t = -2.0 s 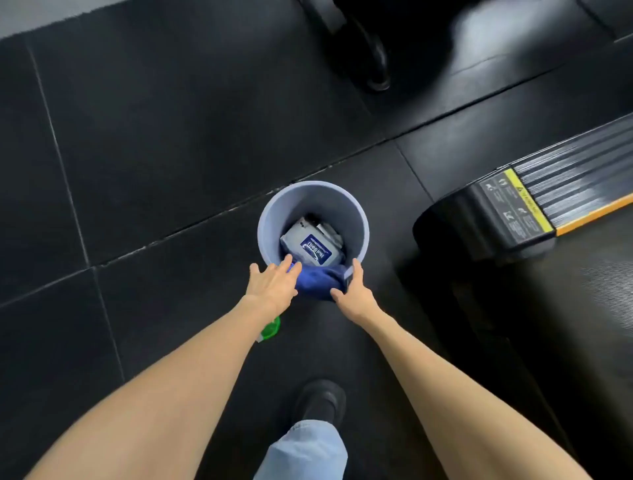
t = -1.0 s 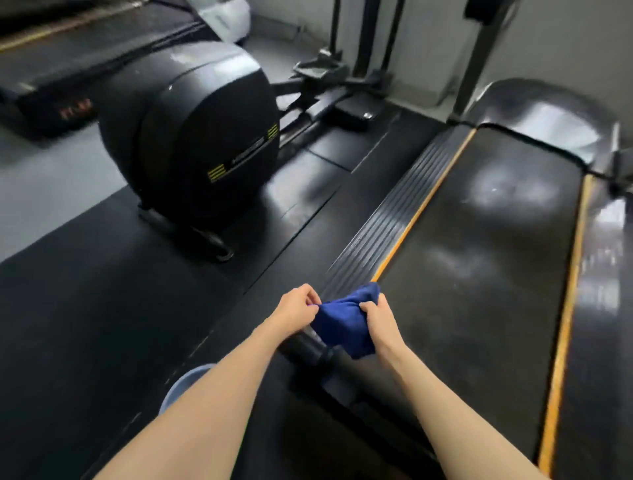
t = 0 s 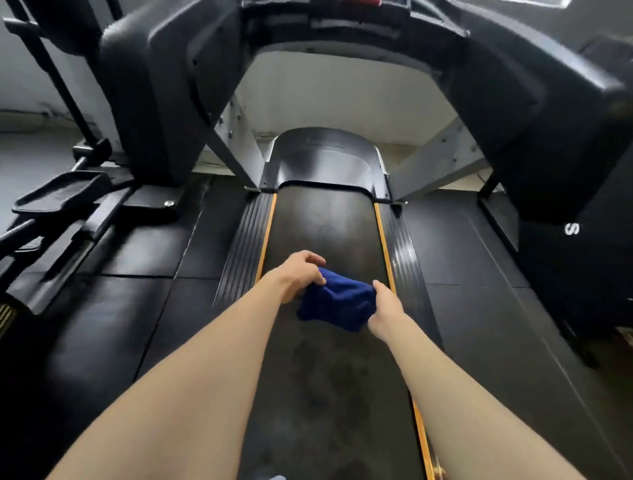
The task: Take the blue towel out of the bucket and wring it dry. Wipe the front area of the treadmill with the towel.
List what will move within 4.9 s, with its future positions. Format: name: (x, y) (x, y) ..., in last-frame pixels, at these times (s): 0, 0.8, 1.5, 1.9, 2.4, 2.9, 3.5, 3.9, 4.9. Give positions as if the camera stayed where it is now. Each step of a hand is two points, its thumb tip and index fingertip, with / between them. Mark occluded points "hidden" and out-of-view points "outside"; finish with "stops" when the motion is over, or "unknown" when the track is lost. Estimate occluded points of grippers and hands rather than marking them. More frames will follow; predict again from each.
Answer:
blue towel: (338, 300) (337, 197) (343, 204) (319, 194) (310, 193) (292, 194) (286, 187) (286, 196) (290, 192)
left hand: (320, 282)/(327, 266) (324, 184)/(329, 180) (308, 202)/(307, 203) (289, 191)/(286, 186) (275, 198)/(270, 187) (272, 198)/(270, 186) stops
right hand: (365, 280)/(359, 291) (332, 187)/(331, 197) (346, 197)/(347, 203) (320, 193)/(323, 189) (300, 196)/(300, 192) (288, 198)/(284, 195) (289, 192)/(288, 185) (292, 198)/(288, 196) (289, 192)/(287, 191)

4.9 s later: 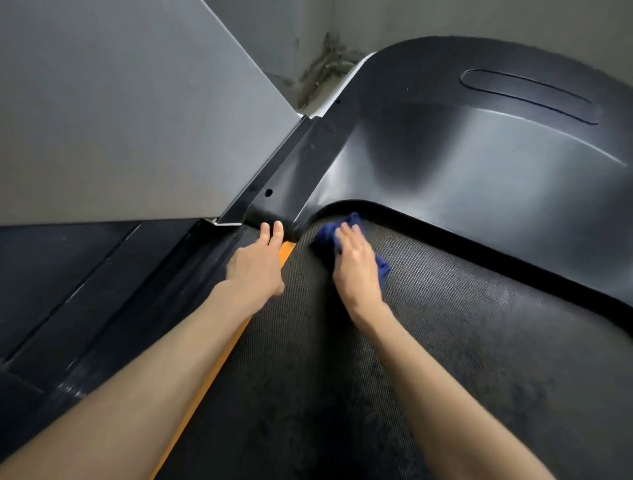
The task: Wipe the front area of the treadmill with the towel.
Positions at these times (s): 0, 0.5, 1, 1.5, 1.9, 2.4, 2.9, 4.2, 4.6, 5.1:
blue towel: (346, 244) (311, 276) (350, 282) (371, 305) (329, 328) (355, 262) (378, 248) (507, 341) (486, 343) (384, 381)
left hand: (271, 279)/(275, 216) (269, 271)/(277, 216) (263, 272)/(276, 217) (265, 279)/(274, 218) (267, 277)/(274, 218) (262, 272)/(276, 215) (273, 270)/(274, 216) (274, 279)/(272, 241) (274, 281)/(274, 245) (276, 281)/(275, 247)
right hand: (341, 249)/(339, 236) (313, 296)/(297, 277) (364, 297)/(350, 278) (392, 329)/(370, 298) (342, 354)/(321, 325) (367, 276)/(353, 254) (373, 252)/(373, 225) (504, 364)/(501, 333) (472, 364)/(457, 344) (398, 410)/(372, 373)

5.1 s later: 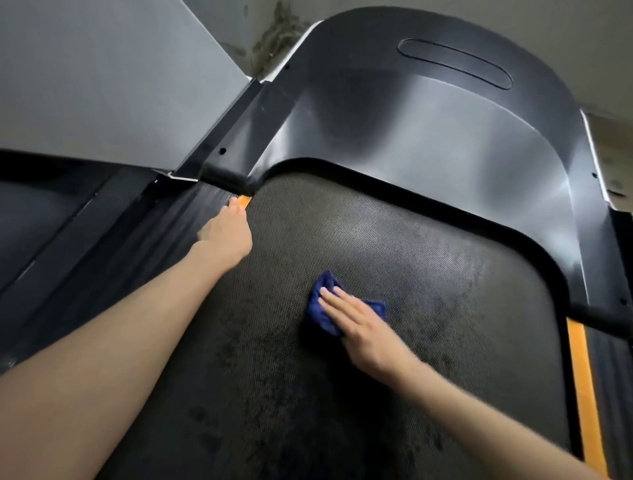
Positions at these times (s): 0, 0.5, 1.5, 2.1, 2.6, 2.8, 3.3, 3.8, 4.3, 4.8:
blue towel: (332, 306) (318, 254) (259, 226) (278, 211) (295, 221) (230, 357) (247, 312) (331, 266) (300, 297) (317, 279)
left hand: (234, 230)/(232, 201) (233, 228)/(231, 202) (185, 253)/(209, 221) (184, 260)/(211, 221) (186, 260)/(210, 223) (185, 261)/(211, 224) (194, 257)/(208, 224) (193, 252)/(211, 229) (196, 258)/(206, 227) (198, 261)/(205, 225)
right hand: (344, 326)/(323, 302) (327, 275)/(314, 253) (280, 235)/(261, 220) (278, 230)/(270, 213) (302, 237)/(298, 222) (243, 379)/(224, 348) (259, 341)/(247, 307) (322, 285)/(328, 271) (278, 324)/(280, 286) (333, 298)/(306, 277)

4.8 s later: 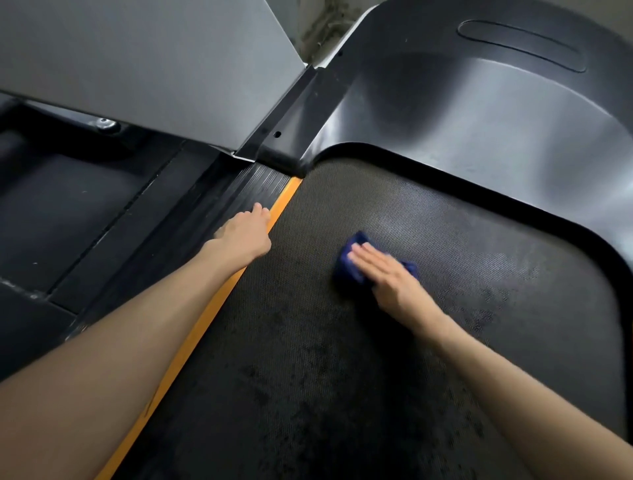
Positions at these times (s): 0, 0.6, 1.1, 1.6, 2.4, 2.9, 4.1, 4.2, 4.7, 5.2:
blue towel: (362, 261) (395, 214) (346, 200) (324, 232) (532, 317) (537, 308) (523, 292) (519, 267) (573, 303) (564, 341)
left hand: (254, 235)/(260, 203) (253, 236)/(263, 201) (253, 235)/(262, 198) (264, 234)/(263, 205) (354, 243)/(358, 224) (401, 256)/(420, 227) (531, 316)/(525, 300) (532, 290)/(527, 273) (576, 322)/(594, 311) (587, 345)/(590, 349)
right hand: (377, 281)/(350, 258) (398, 225)/(392, 205) (340, 211)/(333, 195) (308, 251)/(303, 240) (527, 339)/(529, 300) (534, 327)/(536, 293) outside outside outside outside

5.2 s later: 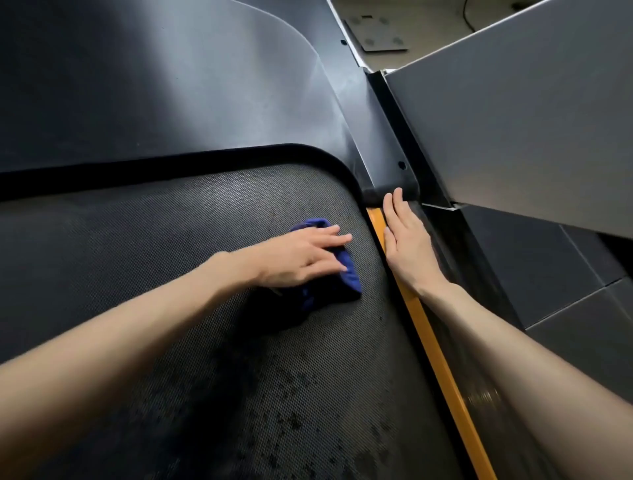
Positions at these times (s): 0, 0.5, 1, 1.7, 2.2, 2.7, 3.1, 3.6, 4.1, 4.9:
blue towel: (324, 269) (313, 223) (344, 259) (304, 191) (297, 187) (252, 192) (301, 259) (326, 286) (341, 309) (354, 244)
left hand: (336, 265)/(348, 259) (306, 231)/(318, 218) (329, 264)/(345, 256) (311, 196)/(319, 186) (304, 198)/(318, 182) (263, 206)/(271, 192) (302, 272)/(316, 255) (328, 307)/(348, 283) (349, 330)/(363, 305) (351, 239)/(357, 223)
right hand: (387, 228)/(387, 197) (387, 229)/(388, 199) (387, 228)/(388, 199) (386, 227)/(388, 196) (386, 229)/(389, 197) (386, 230)/(390, 198) (386, 231)/(388, 201) (387, 234)/(391, 199) (387, 230)/(388, 198) (413, 282)/(403, 238)

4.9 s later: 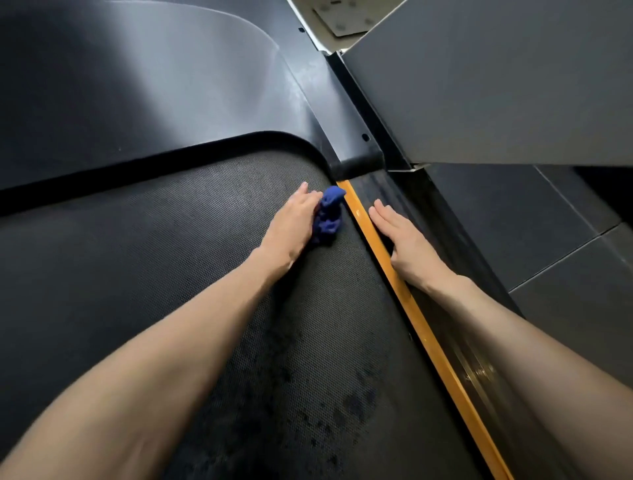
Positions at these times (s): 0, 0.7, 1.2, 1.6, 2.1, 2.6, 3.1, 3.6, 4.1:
blue towel: (327, 215) (332, 304) (319, 246) (308, 216) (267, 192) (224, 201) (290, 257) (308, 310) (293, 291)
left hand: (322, 210)/(328, 196) (333, 333)/(362, 312) (339, 255)/(341, 248) (318, 224)/(323, 217) (257, 202)/(274, 181) (215, 214)/(229, 184) (288, 265)/(301, 247) (324, 337)/(339, 309) (297, 304)/(310, 286)
right hand: (386, 243)/(372, 204) (385, 242)/(374, 201) (374, 240)/(373, 203) (372, 237)/(373, 203) (369, 240)/(373, 203) (373, 240)/(375, 205) (378, 238)/(376, 203) (382, 238)/(377, 204) (384, 238)/(377, 206)

